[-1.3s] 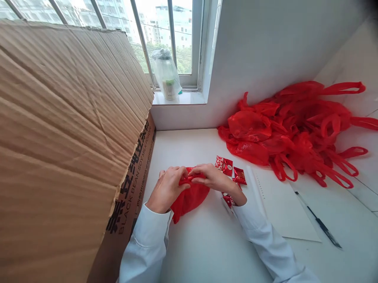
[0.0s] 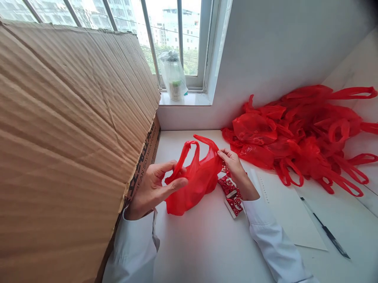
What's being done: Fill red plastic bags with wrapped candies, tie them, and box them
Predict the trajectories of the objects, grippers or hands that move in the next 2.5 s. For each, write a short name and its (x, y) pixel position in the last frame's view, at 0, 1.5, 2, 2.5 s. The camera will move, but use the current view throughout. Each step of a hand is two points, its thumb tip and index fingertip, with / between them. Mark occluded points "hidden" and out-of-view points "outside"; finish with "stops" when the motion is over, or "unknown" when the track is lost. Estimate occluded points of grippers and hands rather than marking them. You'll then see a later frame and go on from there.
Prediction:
red plastic bag of candies: (192, 182) (188, 188) (187, 195) (196, 198)
left hand: (189, 180)/(186, 181) (203, 218)/(214, 214) (172, 211)/(171, 193) (179, 199)/(178, 201)
right hand: (217, 152)/(218, 156) (208, 203)/(199, 200) (203, 182)/(190, 184) (218, 182)/(205, 183)

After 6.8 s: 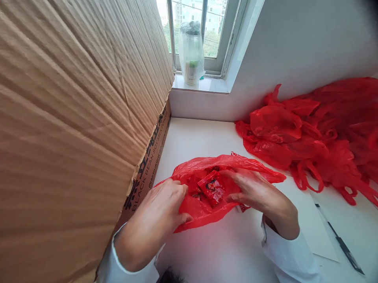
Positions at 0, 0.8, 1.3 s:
red plastic bag of candies: (210, 191) (219, 181) (228, 172)
left hand: (183, 211)/(183, 212) (206, 186)/(202, 152) (230, 187)/(220, 136)
right hand: (230, 194)/(215, 178) (257, 161)/(247, 156) (251, 187)/(250, 174)

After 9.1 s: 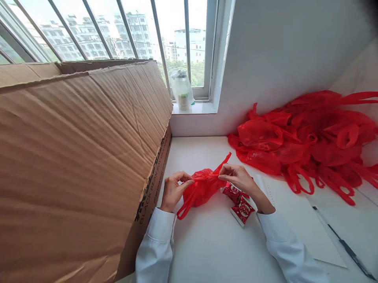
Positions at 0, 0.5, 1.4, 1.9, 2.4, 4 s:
red plastic bag of candies: (202, 187) (199, 188) (201, 185) (202, 187) (202, 181) (217, 190)
left hand: (192, 179)/(192, 182) (183, 177)/(185, 175) (193, 172)/(194, 173) (204, 178)/(207, 180) (195, 168)/(189, 168) (215, 206)/(215, 205)
right hand: (219, 176)/(222, 179) (220, 175)/(223, 176) (220, 169)/(220, 168) (213, 176)/(210, 170) (219, 173)/(218, 170) (208, 203)/(199, 190)

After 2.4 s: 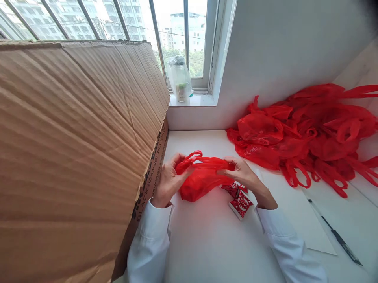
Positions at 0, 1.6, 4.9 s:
red plastic bag of candies: (202, 178) (218, 187) (212, 199)
left hand: (194, 164)/(188, 164) (216, 204)/(216, 202) (173, 220)/(188, 206)
right hand: (220, 169)/(218, 166) (208, 199)/(198, 186) (228, 187)/(215, 185)

